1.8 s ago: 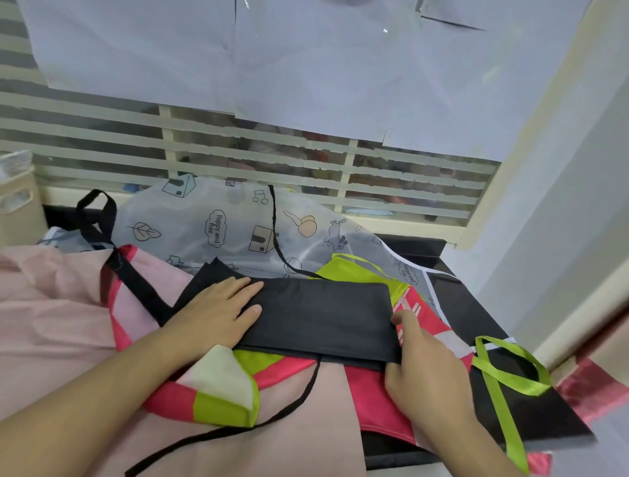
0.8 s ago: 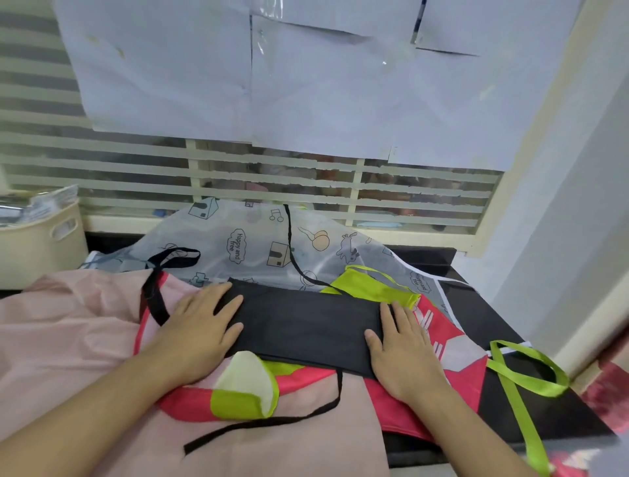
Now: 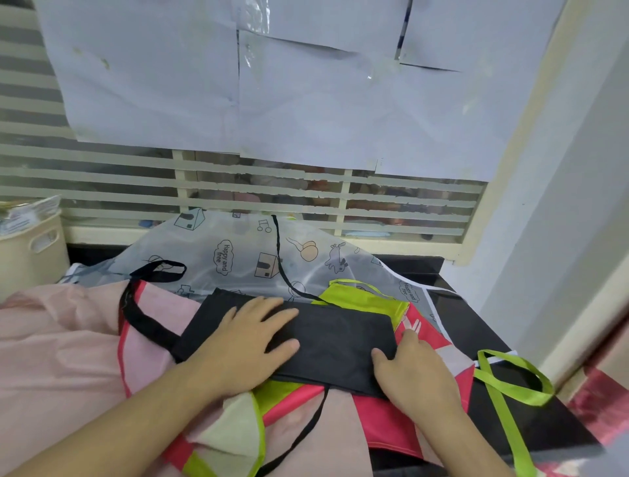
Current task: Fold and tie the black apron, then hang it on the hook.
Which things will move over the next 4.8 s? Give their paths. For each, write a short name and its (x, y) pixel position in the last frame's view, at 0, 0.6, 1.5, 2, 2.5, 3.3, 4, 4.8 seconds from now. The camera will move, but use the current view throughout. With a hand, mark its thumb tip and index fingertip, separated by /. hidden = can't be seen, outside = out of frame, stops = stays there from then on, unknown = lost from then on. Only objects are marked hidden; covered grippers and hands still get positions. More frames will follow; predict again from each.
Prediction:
black apron with gold print: (305, 340) (316, 330) (271, 338) (267, 337) (274, 337) (268, 342) (264, 342) (278, 342)
left hand: (297, 341)/(297, 308) (327, 370)/(343, 337) (243, 333)/(242, 330) (261, 335)/(265, 303) (269, 340)/(253, 301) (281, 359)/(254, 305) (278, 362)/(265, 308) (272, 370)/(285, 335)
right hand: (378, 349)/(400, 350) (385, 333)/(380, 320) (311, 375)/(298, 336) (273, 335)/(272, 307) (300, 331)/(310, 298) (304, 347)/(309, 312) (286, 351)/(277, 318) (292, 414)/(291, 401)

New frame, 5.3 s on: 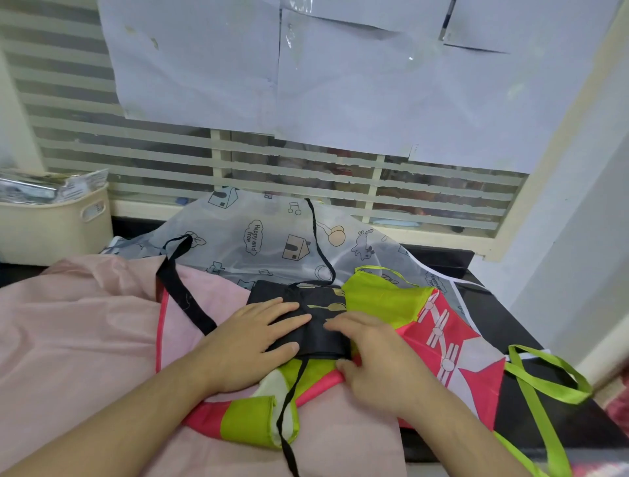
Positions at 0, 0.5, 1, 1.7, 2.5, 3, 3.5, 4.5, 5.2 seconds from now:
black apron with gold print: (310, 320) (303, 314) (298, 312) (298, 306) (290, 299) (300, 299) (301, 302) (300, 300) (287, 260)
left hand: (296, 342)/(311, 311) (284, 358)/(308, 312) (271, 319)/(278, 315) (265, 289)/(261, 271) (269, 292)/(288, 279) (293, 286)/(286, 262) (285, 289)/(285, 282) (295, 287)/(298, 280) (277, 261)/(280, 257)
right hand: (341, 357)/(323, 325) (332, 340)/(332, 345) (334, 332)/(324, 330) (328, 297)/(335, 304) (293, 312)/(296, 283) (303, 308)/(310, 280) (315, 296)/(321, 292) (308, 272)/(305, 276) (299, 280)/(288, 279)

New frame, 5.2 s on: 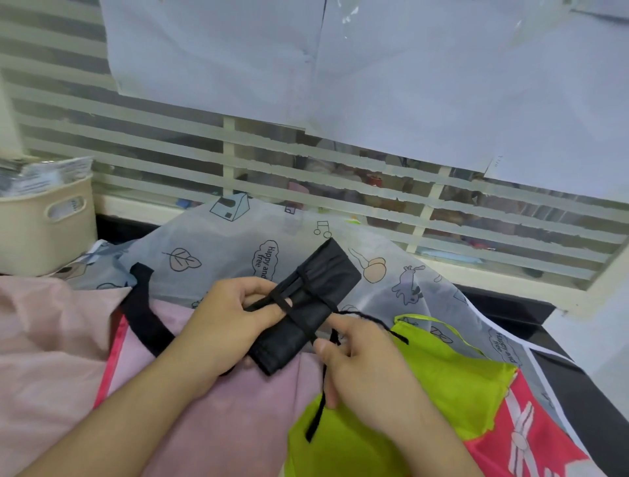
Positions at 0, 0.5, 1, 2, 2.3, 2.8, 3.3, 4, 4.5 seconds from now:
black apron with gold print: (305, 307) (317, 318) (311, 312) (302, 338) outside (315, 338) (314, 319) (317, 342) (295, 314)
left hand: (290, 305)/(295, 299) (306, 318)/(315, 311) (294, 306)/(307, 306) (298, 324)/(307, 320) (320, 442)/(337, 446) (301, 333)/(316, 324) (302, 315)/(308, 306) (296, 335)/(312, 334) (281, 300)/(292, 296)
right hand: (320, 339)/(303, 337) (322, 350)/(326, 325) (353, 316)/(354, 338) (330, 326)/(335, 346) (351, 330)/(354, 347) (388, 333)/(368, 322) (329, 340)/(329, 369) (305, 329)/(309, 275) (333, 329)/(350, 361)

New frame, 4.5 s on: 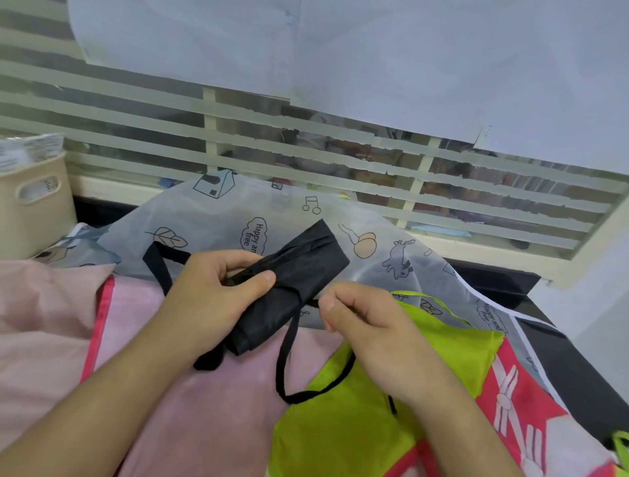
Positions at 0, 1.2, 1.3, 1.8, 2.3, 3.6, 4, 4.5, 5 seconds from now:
black apron with gold print: (285, 288) (305, 286) (293, 274) (294, 275) (303, 419) (325, 381) (319, 384) (310, 396) (313, 393)
left hand: (271, 276)/(282, 271) (290, 266)/(282, 292) (278, 252)/(267, 283) (280, 256)/(269, 286) (327, 384)/(288, 394) (318, 359)/(308, 355) (310, 326)/(315, 329) (311, 314)/(315, 332) (321, 313)/(314, 333)
right hand: (323, 302)/(341, 332) (366, 273)/(332, 280) (331, 289)/(295, 286) (312, 320)/(319, 347) (341, 316)/(353, 342) (323, 324)/(328, 335) (318, 317)/(313, 318) (302, 313)/(307, 309) (324, 286)/(326, 303)

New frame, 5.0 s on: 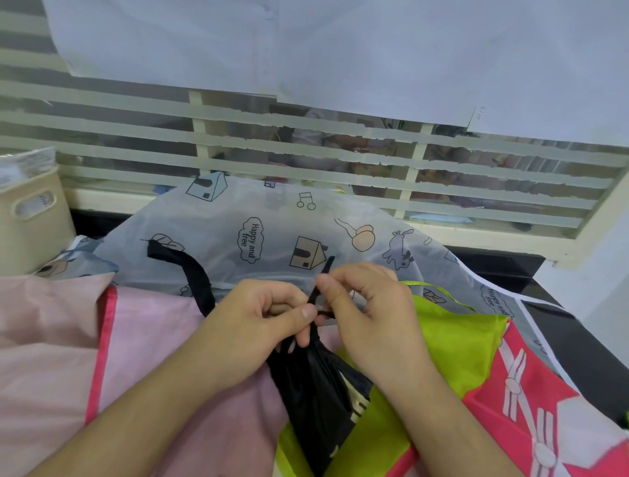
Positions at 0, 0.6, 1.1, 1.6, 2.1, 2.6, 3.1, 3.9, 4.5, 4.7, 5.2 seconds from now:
black apron with gold print: (316, 388) (296, 360) (298, 360) (297, 353) (298, 349) (301, 295) (313, 323) (311, 369) (298, 348) (311, 353) (316, 348)
left hand: (319, 309)/(314, 329) (309, 291)/(311, 302) (310, 298)/(319, 292) (299, 286)/(307, 282) (289, 283)/(298, 287) (224, 258)/(232, 268) (256, 263)/(251, 271) (324, 317)/(323, 323) (298, 290)/(298, 288) (305, 293)/(303, 292) (303, 295)/(309, 294)
right hand: (322, 281)/(324, 299) (293, 320)/(302, 324) (310, 308)/(302, 306) (306, 304)/(317, 310) (313, 293)/(321, 327) (363, 286)/(371, 311) (361, 269)/(382, 281) (308, 297)/(304, 291) (299, 314)/(290, 300) (304, 311)/(305, 315) (306, 306)/(306, 307)

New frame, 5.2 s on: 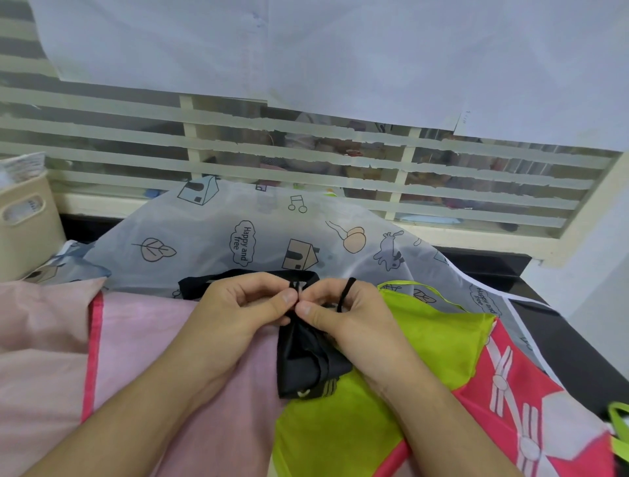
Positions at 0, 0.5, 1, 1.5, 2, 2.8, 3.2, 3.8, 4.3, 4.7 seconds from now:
black apron with gold print: (307, 349) (309, 331) (302, 338) (292, 367) (293, 365) (289, 361) (287, 360) (289, 362) (295, 355) (293, 347)
left hand: (294, 297)/(299, 296) (278, 291)/(285, 291) (277, 290)/(274, 294) (298, 321)/(315, 324) (308, 311)/(310, 332) (296, 299)/(305, 314) (297, 300)/(302, 304) (299, 310)/(297, 299) (298, 320)/(293, 293) (294, 310)/(289, 281)
right hand: (297, 308)/(297, 309) (317, 307)/(332, 319) (314, 314)/(327, 328) (305, 299)/(308, 312) (339, 261)/(313, 271) (306, 306)/(307, 294) (323, 304)/(307, 295) (304, 319)/(304, 310) (311, 311)/(303, 308) (310, 309)/(305, 318)

